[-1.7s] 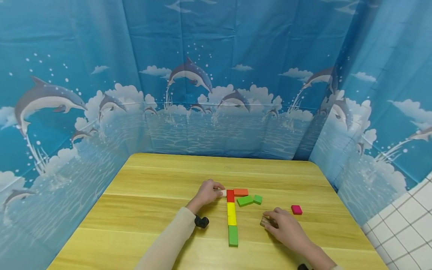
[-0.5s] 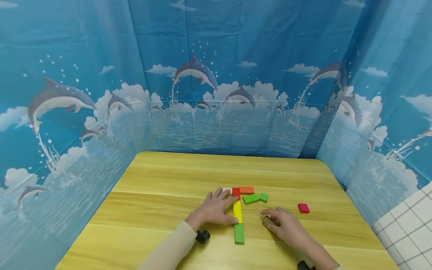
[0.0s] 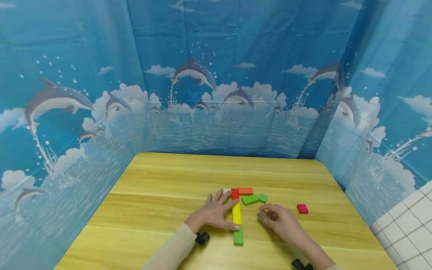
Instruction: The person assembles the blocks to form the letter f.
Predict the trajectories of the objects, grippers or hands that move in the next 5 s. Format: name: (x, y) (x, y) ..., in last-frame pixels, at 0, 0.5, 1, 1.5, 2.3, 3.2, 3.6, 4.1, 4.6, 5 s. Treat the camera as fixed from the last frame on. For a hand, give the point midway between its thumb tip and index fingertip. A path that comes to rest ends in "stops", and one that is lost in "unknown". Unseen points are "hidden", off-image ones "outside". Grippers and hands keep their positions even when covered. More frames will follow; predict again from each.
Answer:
brown wooden block: (263, 214) (260, 204) (257, 194) (252, 187) (241, 179) (235, 182) stops
right hand: (267, 215) (264, 204) (262, 193) (258, 185) (247, 175) (240, 178) stops

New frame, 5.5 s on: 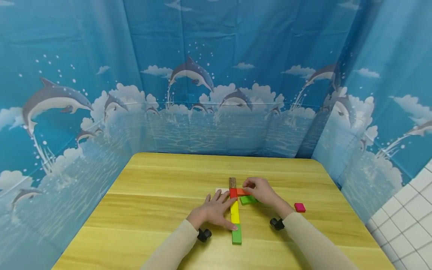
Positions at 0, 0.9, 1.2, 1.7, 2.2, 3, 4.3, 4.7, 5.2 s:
long green block: (248, 200) (248, 203) (248, 204) (249, 204) (249, 200) (248, 185) (242, 172) (241, 172) (238, 172)
right hand: (250, 188) (253, 203) (253, 204) (251, 204) (252, 198) (251, 182) (250, 168) (248, 168) (246, 169)

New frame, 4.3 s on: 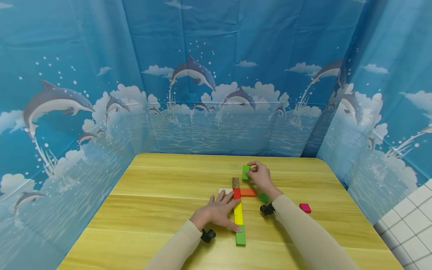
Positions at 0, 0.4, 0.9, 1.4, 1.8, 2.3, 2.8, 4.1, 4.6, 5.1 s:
right hand: (253, 168) (251, 168) (249, 170) (248, 170) (247, 170) (248, 169) (259, 166) (266, 197) stops

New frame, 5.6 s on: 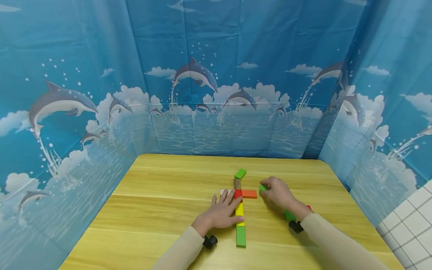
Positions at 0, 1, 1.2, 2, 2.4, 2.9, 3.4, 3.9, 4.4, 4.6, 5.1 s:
small green square block: (263, 189) (255, 175) (254, 173) (250, 170) stops
right hand: (268, 187) (259, 173) (258, 172) (256, 169) (256, 169) (255, 167) (257, 166) (262, 167) (270, 172) (275, 175) (283, 188)

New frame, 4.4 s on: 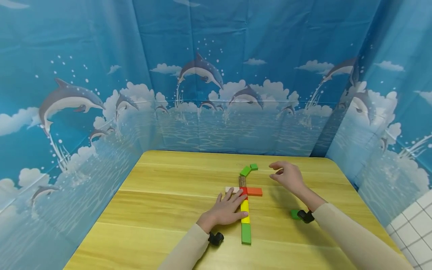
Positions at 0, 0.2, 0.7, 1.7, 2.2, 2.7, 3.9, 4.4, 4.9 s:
small green square block: (296, 214) (296, 214) (296, 214) (296, 213) (296, 214) (295, 214) (293, 207) (289, 201) (286, 195)
right hand: (276, 171) (281, 174) (289, 187) (296, 212) (297, 215) (297, 215) (298, 208) (294, 203) (290, 196)

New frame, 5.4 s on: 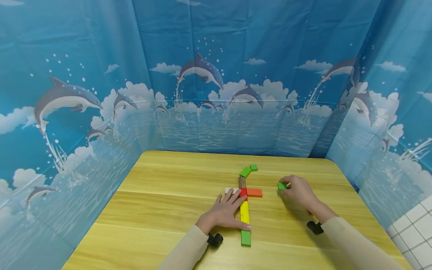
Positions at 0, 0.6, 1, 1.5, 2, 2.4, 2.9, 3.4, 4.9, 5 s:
small green square block: (282, 186) (276, 177) (272, 172) (268, 167) (265, 167) (263, 167) stops
right hand: (287, 186) (281, 177) (277, 171) (273, 167) (269, 166) (268, 167) (267, 168) (269, 166) (301, 185) (302, 187)

